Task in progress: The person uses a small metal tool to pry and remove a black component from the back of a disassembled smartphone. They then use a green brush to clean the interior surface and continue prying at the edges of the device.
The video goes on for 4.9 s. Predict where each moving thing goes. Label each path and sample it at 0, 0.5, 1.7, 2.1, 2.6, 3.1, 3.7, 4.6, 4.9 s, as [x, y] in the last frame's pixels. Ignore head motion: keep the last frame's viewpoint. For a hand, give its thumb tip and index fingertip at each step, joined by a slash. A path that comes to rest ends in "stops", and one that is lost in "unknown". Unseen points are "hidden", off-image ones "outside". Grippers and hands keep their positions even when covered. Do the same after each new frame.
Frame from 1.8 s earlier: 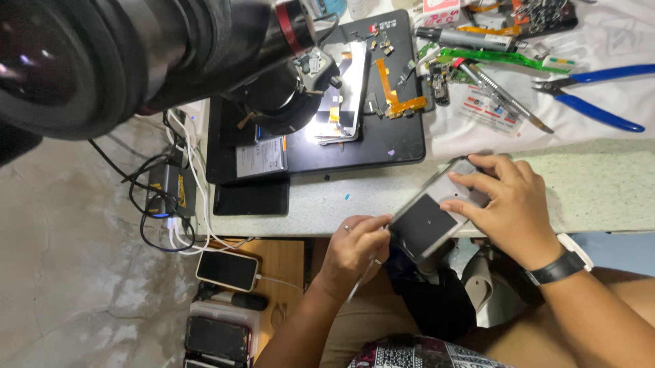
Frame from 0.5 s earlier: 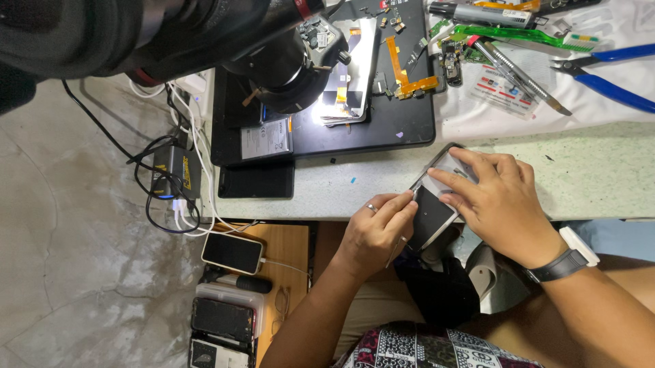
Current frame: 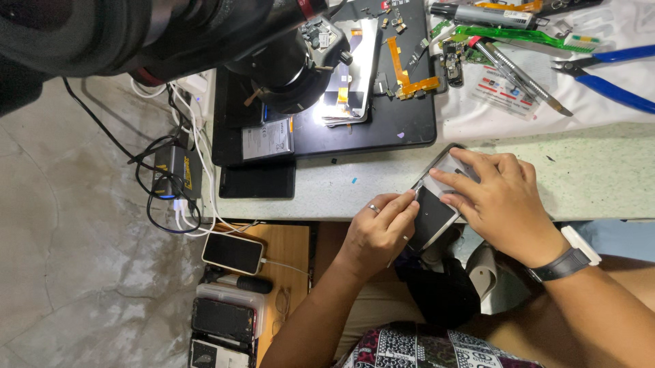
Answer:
thin metal pry tool: [403, 233] [405, 231] hidden hidden hidden hidden [416, 194] hidden hidden
left hand: [409, 219]/[413, 203] [409, 218]/[415, 200] [411, 219]/[416, 201] [428, 203]/[431, 187] [439, 196]/[442, 174] [440, 193]/[442, 171] [431, 189]/[439, 170] [435, 194]/[439, 185] [438, 192]/[437, 186]
right hand: [444, 202]/[434, 175] [446, 201]/[434, 176] [445, 202]/[449, 175] [445, 201]/[449, 174] [449, 199]/[450, 172] [448, 202]/[452, 180] [445, 205]/[449, 182] [448, 209]/[453, 187] [450, 206]/[454, 183]

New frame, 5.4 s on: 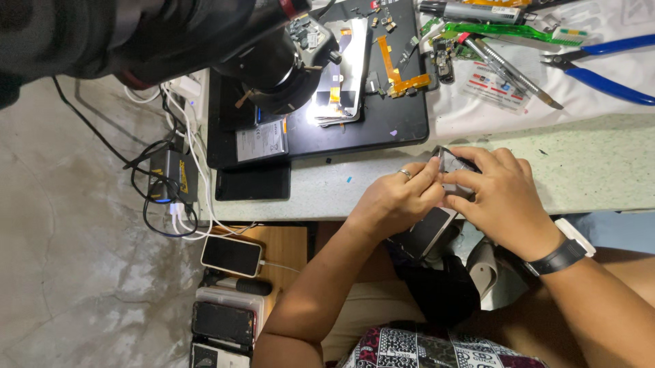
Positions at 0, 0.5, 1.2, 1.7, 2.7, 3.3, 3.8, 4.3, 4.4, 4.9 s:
silver and black smartphone frame: [438, 206] [438, 205] [436, 203] [436, 204] [436, 204] [434, 205] [439, 218] [433, 224] [431, 224] [437, 223]
thin metal pry tool: hidden hidden [405, 223] [404, 224] [414, 209] [405, 225] hidden hidden hidden [387, 201]
left hand: [432, 194]/[428, 186] [429, 195]/[435, 177] [408, 221]/[411, 208] [409, 221]/[411, 208] [423, 208]/[423, 194] [414, 218]/[413, 206] [421, 212]/[422, 196] [415, 205]/[419, 195] [412, 205]/[415, 197] [405, 190]/[402, 189]
right hand: [445, 203]/[447, 179] [441, 202]/[446, 179] [439, 204]/[432, 167] [440, 204]/[433, 168] [439, 204]/[432, 169] [438, 204]/[441, 161] [440, 219]/[444, 150] [437, 221]/[440, 155] stops

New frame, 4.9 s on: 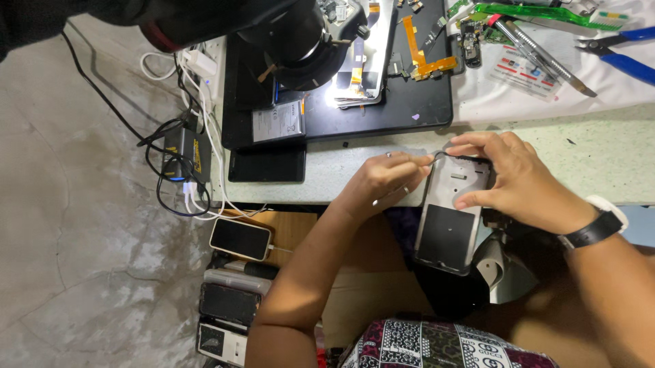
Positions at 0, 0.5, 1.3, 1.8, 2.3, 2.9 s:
silver and black smartphone frame: [452, 212] [465, 204] stops
thin metal pry tool: [402, 188] [403, 189] [406, 191] [410, 156] [415, 158] [395, 163]
left hand: [421, 177]/[418, 176] [425, 190]/[424, 187] [412, 183]/[417, 173] [437, 163]/[423, 158] [420, 169]/[422, 165] [410, 159]/[405, 163]
right hand: [455, 207]/[456, 145] [454, 196]/[465, 175] [439, 209]/[464, 174] [441, 209]/[459, 168] stops

